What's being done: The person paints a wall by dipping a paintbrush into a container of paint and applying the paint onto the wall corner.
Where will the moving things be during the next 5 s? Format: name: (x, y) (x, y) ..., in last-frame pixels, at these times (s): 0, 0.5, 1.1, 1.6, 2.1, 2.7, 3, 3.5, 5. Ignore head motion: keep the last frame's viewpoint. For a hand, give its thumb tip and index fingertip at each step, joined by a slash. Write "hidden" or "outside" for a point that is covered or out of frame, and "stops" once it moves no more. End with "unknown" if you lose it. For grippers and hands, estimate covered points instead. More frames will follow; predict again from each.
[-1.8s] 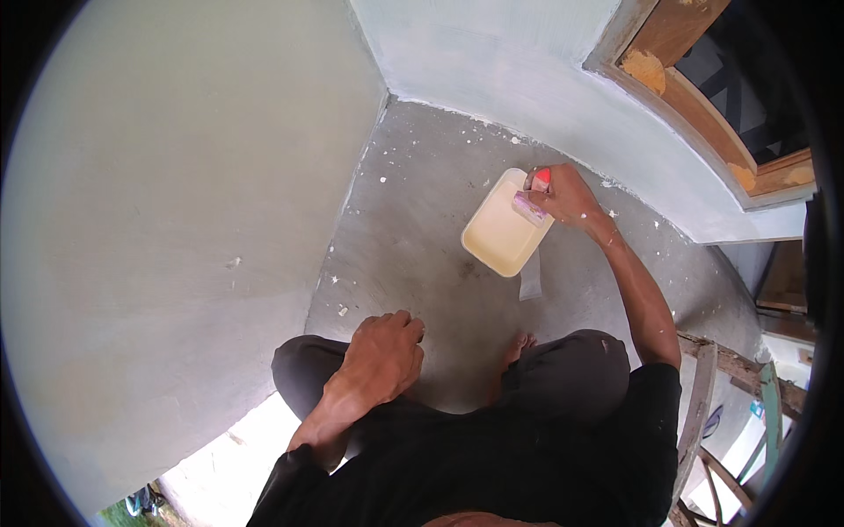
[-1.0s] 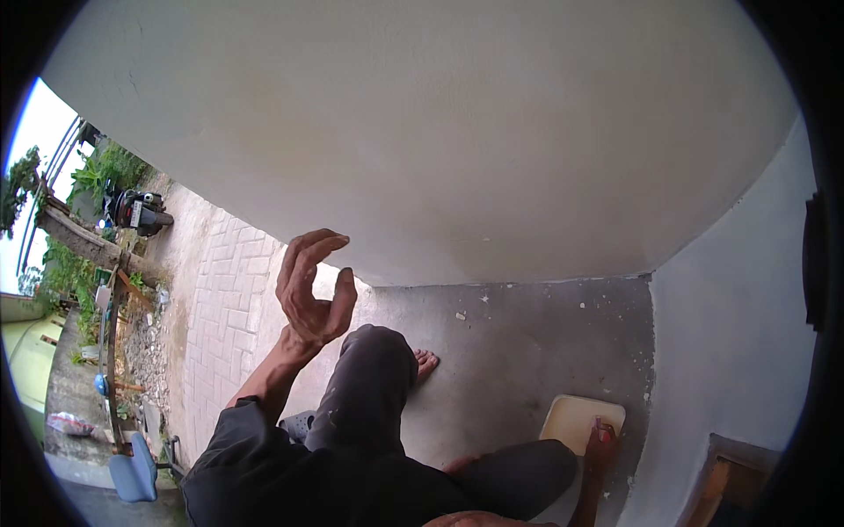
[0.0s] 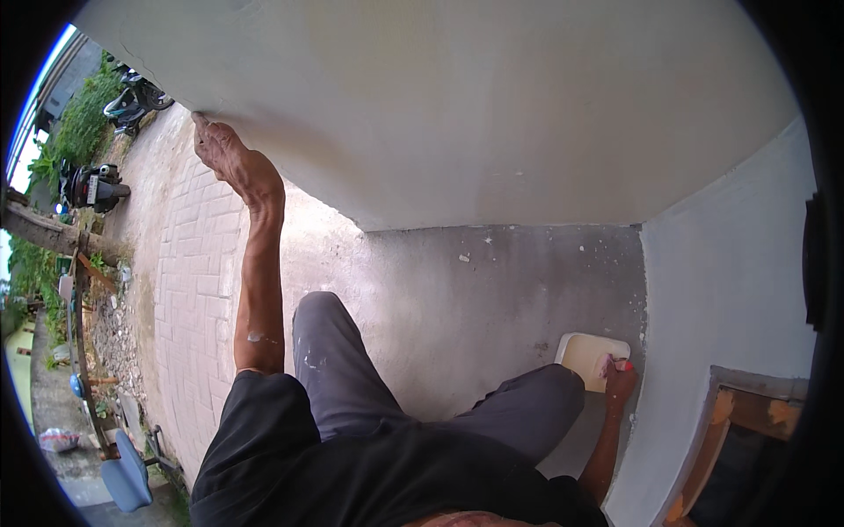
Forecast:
paintbrush with red-tipped pink handle: (611, 364) (613, 355) (605, 342) (610, 354) (591, 358) (632, 369) (612, 357) (615, 316) (473, 238)
left hand: (212, 124)/(203, 107) (201, 204)/(196, 174) (343, 254)/(343, 240) (385, 261)/(382, 246) (392, 274)/(384, 266) (403, 282)/(390, 275) (407, 282)/(394, 278) (399, 285)/(390, 276) (395, 341)/(383, 337)
right hand: (609, 359)/(610, 365) (610, 348)/(612, 358) (598, 339)/(609, 349) (603, 354)/(608, 361) (590, 359)/(596, 355) (628, 368)/(632, 370) (609, 358)/(616, 356) (631, 321)/(629, 320) (485, 237)/(484, 234)

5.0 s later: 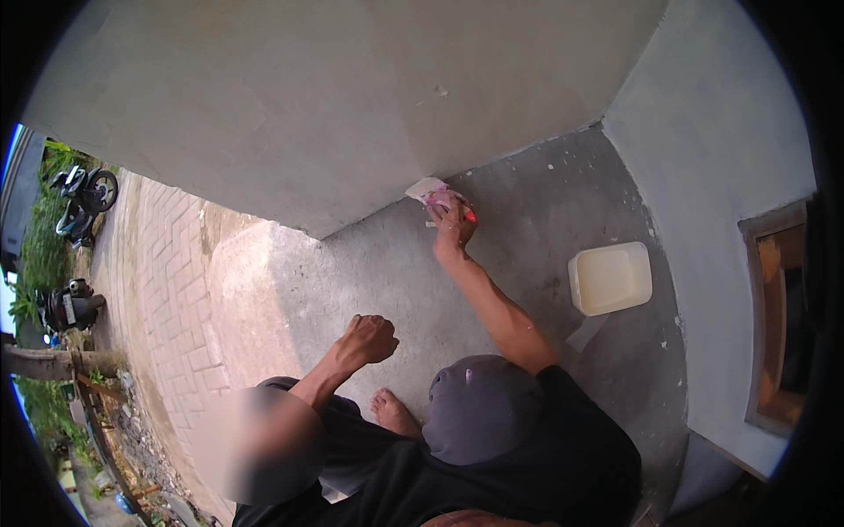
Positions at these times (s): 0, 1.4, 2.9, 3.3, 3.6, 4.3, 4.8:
paintbrush with red-tipped pink handle: (439, 199) (420, 182) (407, 155) (438, 207) (406, 167) (381, 72) (381, 83)
left hand: (396, 340)/(382, 340) (379, 349)/(370, 353) (385, 349)/(374, 352) (392, 346)/(381, 348) (384, 347)/(375, 351) (420, 330)/(416, 331) (424, 327)/(424, 329)
right hand: (451, 193)/(450, 192) (433, 183)/(430, 180) (425, 167)/(421, 165) (443, 204)/(442, 203) (420, 163)/(420, 163) (416, 90)/(396, 68) (409, 83)/(373, 74)

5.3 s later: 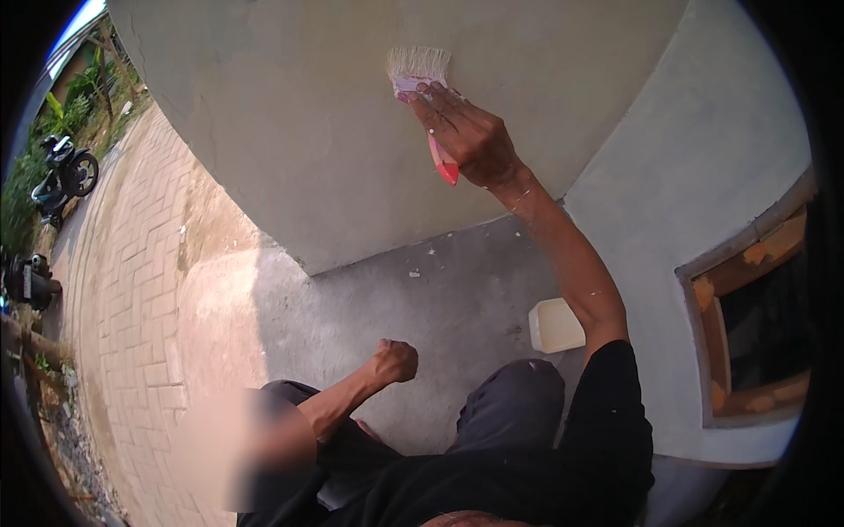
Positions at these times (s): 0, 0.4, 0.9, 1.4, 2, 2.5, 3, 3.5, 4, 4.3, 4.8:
paintbrush with red-tipped pink handle: (422, 100) (411, 230) (447, 92) (400, 216) (402, 197) (406, 221) (408, 240) (397, 255) (430, 22) (567, 229) (562, 319)
left hand: (404, 365)/(402, 367) (402, 368)/(399, 370) (404, 369)/(398, 372) (396, 369)/(392, 371) (397, 368)/(393, 370) (402, 367)/(397, 368) (383, 370)/(375, 374) (385, 368)/(378, 372) (389, 363)/(379, 363) (389, 360)/(380, 353) (366, 309)/(354, 316)
right hand: (434, 119)/(417, 95) (417, 241)/(405, 229) (458, 108)/(442, 88) (404, 223)/(397, 211) (406, 218)/(396, 200) (445, 36)/(429, 17) (407, 256)/(402, 241) (397, 259)/(394, 251) (440, 53)/(438, 50) (564, 235)/(569, 230) (561, 322)/(562, 320)

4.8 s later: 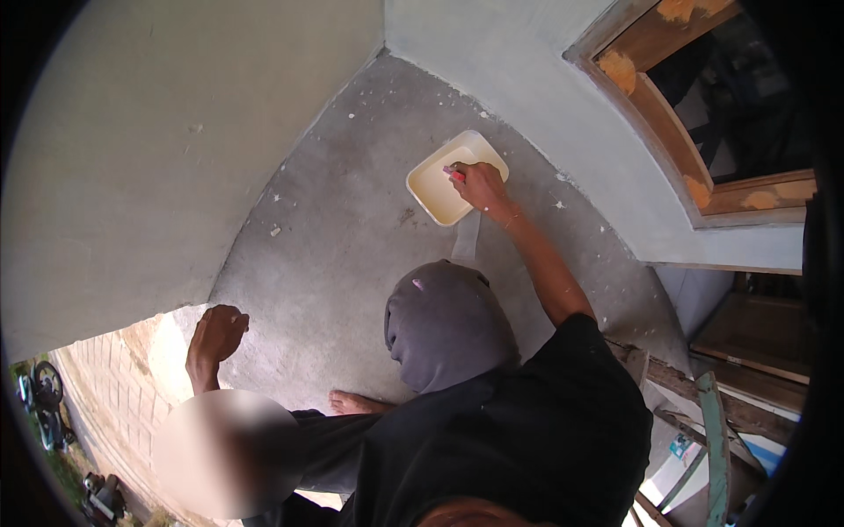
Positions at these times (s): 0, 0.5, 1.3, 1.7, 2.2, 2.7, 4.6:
paintbrush with red-tipped pink handle: (454, 173) (478, 167) (453, 173) (438, 186) (442, 186) (494, 144) (466, 168)
left hand: (238, 312)/(239, 324) (249, 314)/(254, 327) (264, 311)/(269, 324) stops
right hand: (454, 177)/(455, 173) (475, 159)/(478, 154) (442, 161)/(449, 170) (435, 197)/(432, 190) (444, 198)/(440, 181) (486, 146)/(500, 148) (461, 163)/(472, 163)

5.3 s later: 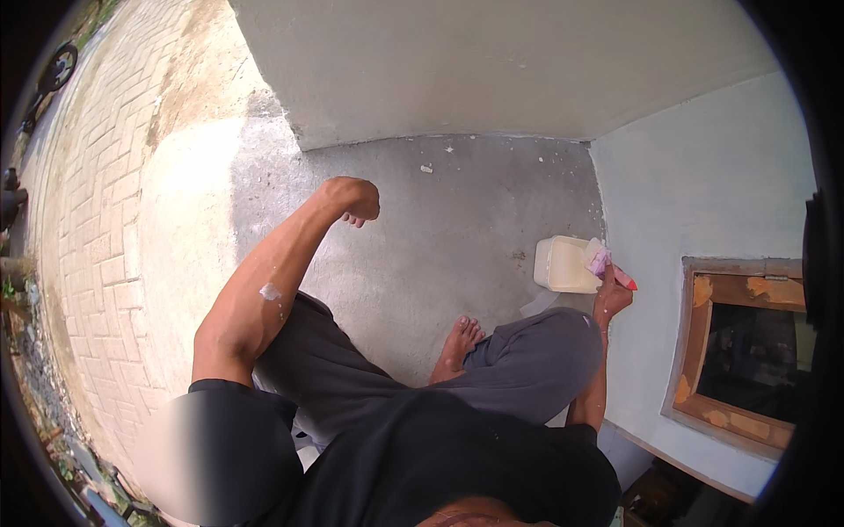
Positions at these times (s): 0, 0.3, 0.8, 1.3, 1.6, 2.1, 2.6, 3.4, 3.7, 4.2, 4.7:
paintbrush with red-tipped pink handle: (604, 265) (548, 176) (383, 143) (314, 153) (315, 162) (299, 155) (291, 134) (292, 121) (294, 117) (313, 157) (272, 69)
left hand: (362, 213)/(356, 226) (381, 218)/(383, 217) (373, 243)/(369, 246) (314, 258)/(295, 260) (324, 264)/(304, 265) (317, 269)/(298, 271) (322, 271)/(304, 272) (324, 274)/(305, 271) (327, 283)/(307, 279) (330, 292)/(318, 292) (353, 311)/(351, 305)
right hand: (605, 258)/(608, 259) (556, 183)/(558, 176) (388, 151)/(383, 139) (318, 154)/(311, 143) (319, 167)/(312, 155) (304, 158)/(305, 153) (295, 139)/(296, 131) (288, 130)/(297, 116) (304, 128)/(293, 103) (310, 160)/(313, 158) (280, 80)/(266, 53)

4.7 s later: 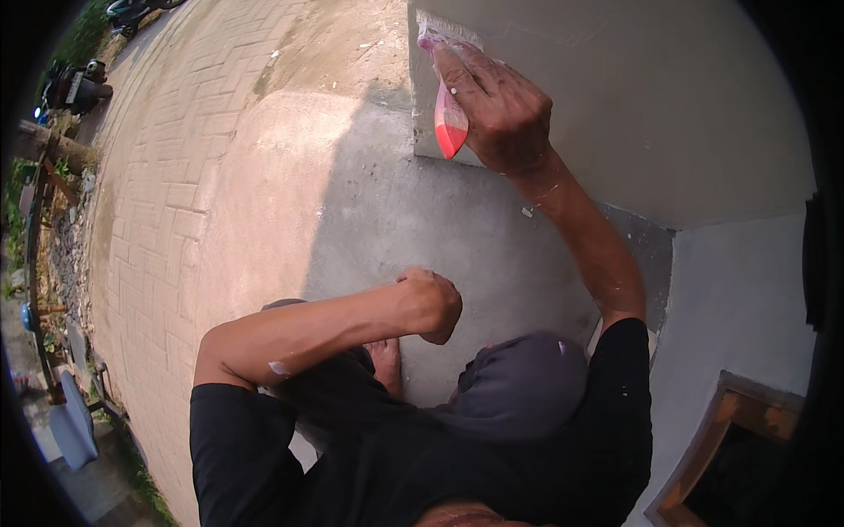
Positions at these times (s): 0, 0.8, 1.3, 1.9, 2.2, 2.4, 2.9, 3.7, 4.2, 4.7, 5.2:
paintbrush with red-tipped pink handle: (444, 72) (424, 136) outside (407, 121) outside outside (412, 174) outside (411, 149) (407, 170) (401, 10)
left hand: (427, 327)/(425, 320) (416, 335)/(407, 332) (419, 335)/(410, 332) (414, 336)/(411, 334) (413, 331)/(406, 329) (414, 334)/(407, 330) (414, 344)/(407, 336) (419, 338)/(408, 329) (405, 347)/(388, 325) (404, 328)/(389, 309) (411, 317)/(399, 297)
right hand: (448, 86)/(443, 54) (438, 139)/(428, 130) outside (416, 124)/(414, 120) outside outside (415, 179)/(419, 181) outside (406, 158)/(410, 144) (404, 174)/(407, 177) (421, 11)/(436, 16)

